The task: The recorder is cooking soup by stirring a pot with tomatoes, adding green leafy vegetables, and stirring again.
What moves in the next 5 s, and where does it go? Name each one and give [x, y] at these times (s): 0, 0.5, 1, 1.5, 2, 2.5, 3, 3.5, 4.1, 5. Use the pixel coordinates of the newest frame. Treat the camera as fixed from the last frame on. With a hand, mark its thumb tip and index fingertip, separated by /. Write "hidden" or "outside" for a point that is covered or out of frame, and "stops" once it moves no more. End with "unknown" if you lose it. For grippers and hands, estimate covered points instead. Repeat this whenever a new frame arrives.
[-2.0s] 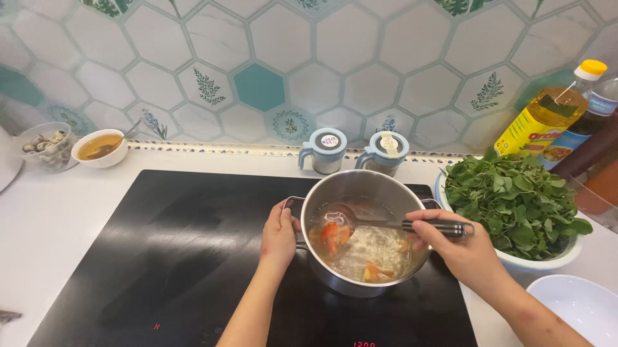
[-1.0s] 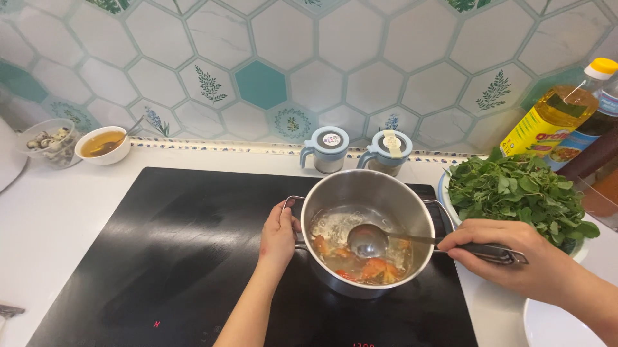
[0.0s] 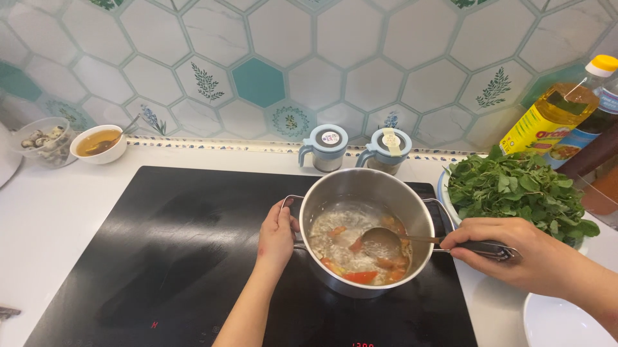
steel ladle with black handle: [428, 240] [434, 225] [406, 233] [398, 223] [410, 224] [411, 225] [427, 220] [409, 222] [386, 219] [387, 226]
right hand: [457, 259]/[447, 250] [461, 239]/[452, 230] [423, 261]/[416, 251] [413, 254]/[397, 241] [437, 251]/[423, 237] [428, 254]/[417, 238] [443, 245]/[433, 229] [432, 255]/[418, 240] [405, 249]/[395, 233] [419, 238]/[411, 229]

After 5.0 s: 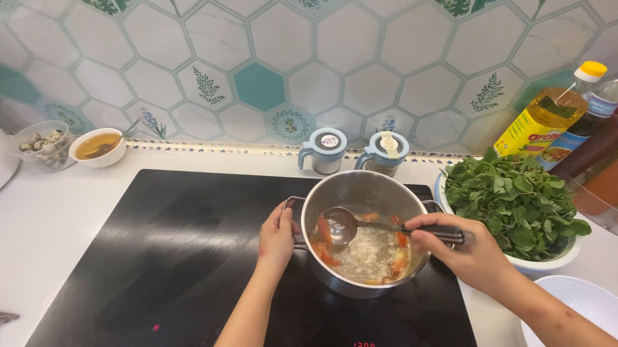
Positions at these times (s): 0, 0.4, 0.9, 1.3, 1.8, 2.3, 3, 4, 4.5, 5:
steel ladle with black handle: [388, 227] [382, 247] [412, 223] [426, 237] [394, 231] [415, 218] [417, 220] [387, 221] [384, 214] [391, 217]
right hand: [420, 238]/[411, 229] [406, 272]/[396, 257] [429, 244]/[425, 229] [446, 216]/[440, 222] [429, 222]/[419, 220] [426, 242]/[419, 224] [450, 224]/[440, 216] [409, 231]/[402, 221] [398, 229]/[394, 216] [421, 216]/[411, 210]

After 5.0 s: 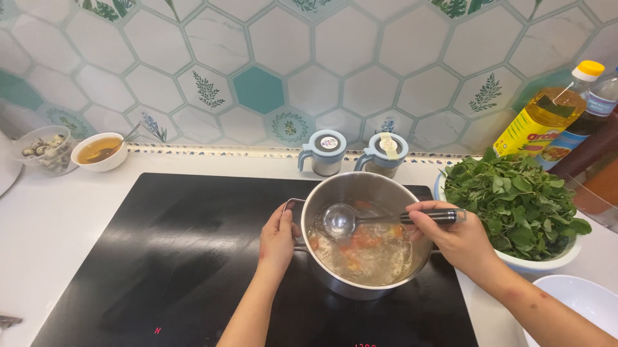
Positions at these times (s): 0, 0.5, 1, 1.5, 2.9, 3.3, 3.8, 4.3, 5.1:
steel ladle with black handle: [390, 219] [377, 214] [394, 219] [403, 222] [415, 223] [405, 231] [447, 208] outside outside
left hand: [288, 213]/[294, 202] [288, 212]/[294, 202] [289, 213]/[294, 203] [288, 212]/[293, 203] [288, 213]/[294, 203] [287, 213]/[294, 203] [311, 208]/[303, 192] [531, 332]/[506, 318] [524, 236]/[511, 201]
right hand: [419, 217]/[410, 211] [393, 213]/[390, 212] [416, 222]/[409, 214] [429, 214]/[424, 214] [443, 228]/[434, 221] [426, 264]/[416, 251] [493, 200]/[481, 197] outside outside

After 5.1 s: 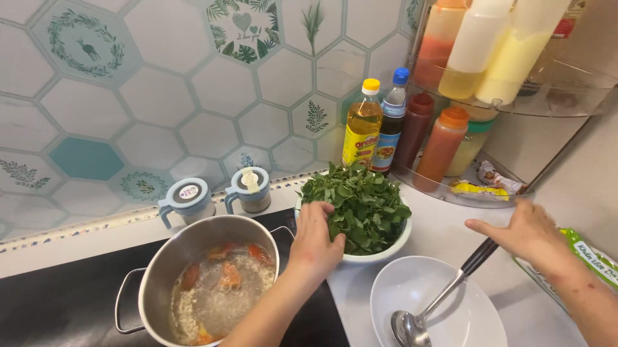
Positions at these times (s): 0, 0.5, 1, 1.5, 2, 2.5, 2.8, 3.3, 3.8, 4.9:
bunch of green leaves: [352, 193] [337, 186] [349, 178] [353, 150] [325, 117] [197, 290] [218, 280] stops
left hand: [343, 236]/[326, 210] [330, 228]/[319, 173] [345, 190]/[341, 167] [355, 153]/[344, 135] [331, 114]/[315, 93] [206, 285]/[200, 247] [209, 266]/[208, 241] [214, 215]/[216, 209] [252, 200]/[253, 194] [341, 207]/[339, 197]
right hand: [470, 224]/[511, 205] [331, 223]/[332, 157] [351, 193]/[339, 157] [359, 156]/[343, 128] [333, 113]/[310, 82] [208, 289]/[191, 240] [234, 215]/[232, 201] [285, 241]/[273, 234] [279, 236]/[281, 236] [348, 210]/[341, 186]

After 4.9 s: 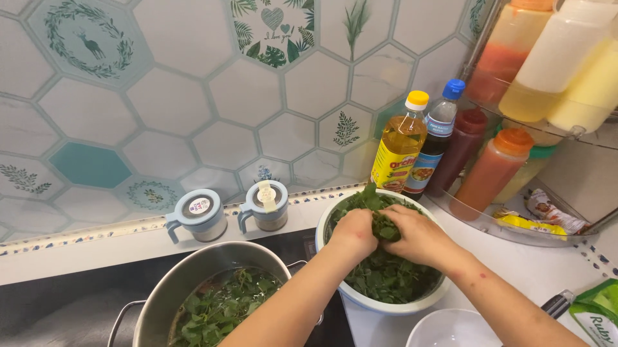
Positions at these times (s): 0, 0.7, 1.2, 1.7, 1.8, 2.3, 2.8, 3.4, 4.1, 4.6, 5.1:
bunch of green leaves: [380, 220] [403, 181] [210, 303] outside [217, 315] stops
bunch of green leaves: hidden hidden hidden hidden [348, 265] [372, 243] [370, 228] [372, 243] [382, 230] [377, 229] [387, 211]
left hand: [373, 237]/[371, 224] [389, 184]/[388, 163] [201, 300]/[211, 273] [200, 300]/[210, 294] [214, 272]/[225, 270] [354, 285]/[355, 206] [360, 261]/[351, 208] [357, 246]/[358, 229] [373, 230]/[368, 204] [352, 261]/[340, 208] [389, 233]/[366, 185]
right hand: [384, 247]/[376, 216] [405, 193]/[395, 166] [207, 321]/[201, 280] outside/[197, 306] [224, 346]/[219, 294] [379, 295]/[380, 215] [373, 262]/[363, 186] [373, 270]/[365, 210] [385, 235]/[379, 206] [355, 275]/[351, 218] [395, 210]/[390, 186]

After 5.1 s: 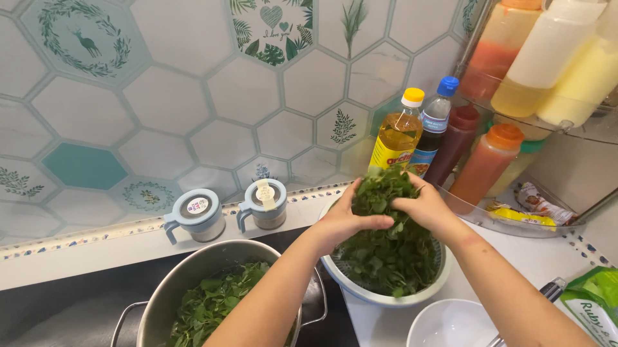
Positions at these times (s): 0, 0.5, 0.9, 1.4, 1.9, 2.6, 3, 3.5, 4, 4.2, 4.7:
bunch of green leaves: [384, 204] [407, 163] [369, 145] [182, 340] [208, 343] [222, 319] stops
bunch of green leaves: hidden [381, 254] [381, 254] [381, 254] [381, 254] [381, 254] [381, 254] [381, 254] [385, 257] [377, 256] [396, 225]
left hand: [388, 224]/[363, 179] [405, 162]/[396, 138] [357, 143]/[353, 111] [187, 319]/[190, 280] [191, 342]/[200, 280] [189, 321]/[200, 288] [208, 280]/[216, 277] [238, 249]/[242, 245] [371, 290]/[359, 215] [361, 289]/[352, 226] [385, 231]/[377, 217]
right hand: [392, 203]/[386, 180] [415, 156]/[408, 132] [373, 127]/[370, 95] [194, 317]/[197, 268] outside/[210, 292] [247, 292]/[210, 284] [285, 230]/[282, 224] [299, 257]/[302, 254] [400, 290]/[377, 221] [387, 292]/[370, 229] [399, 228]/[384, 198]

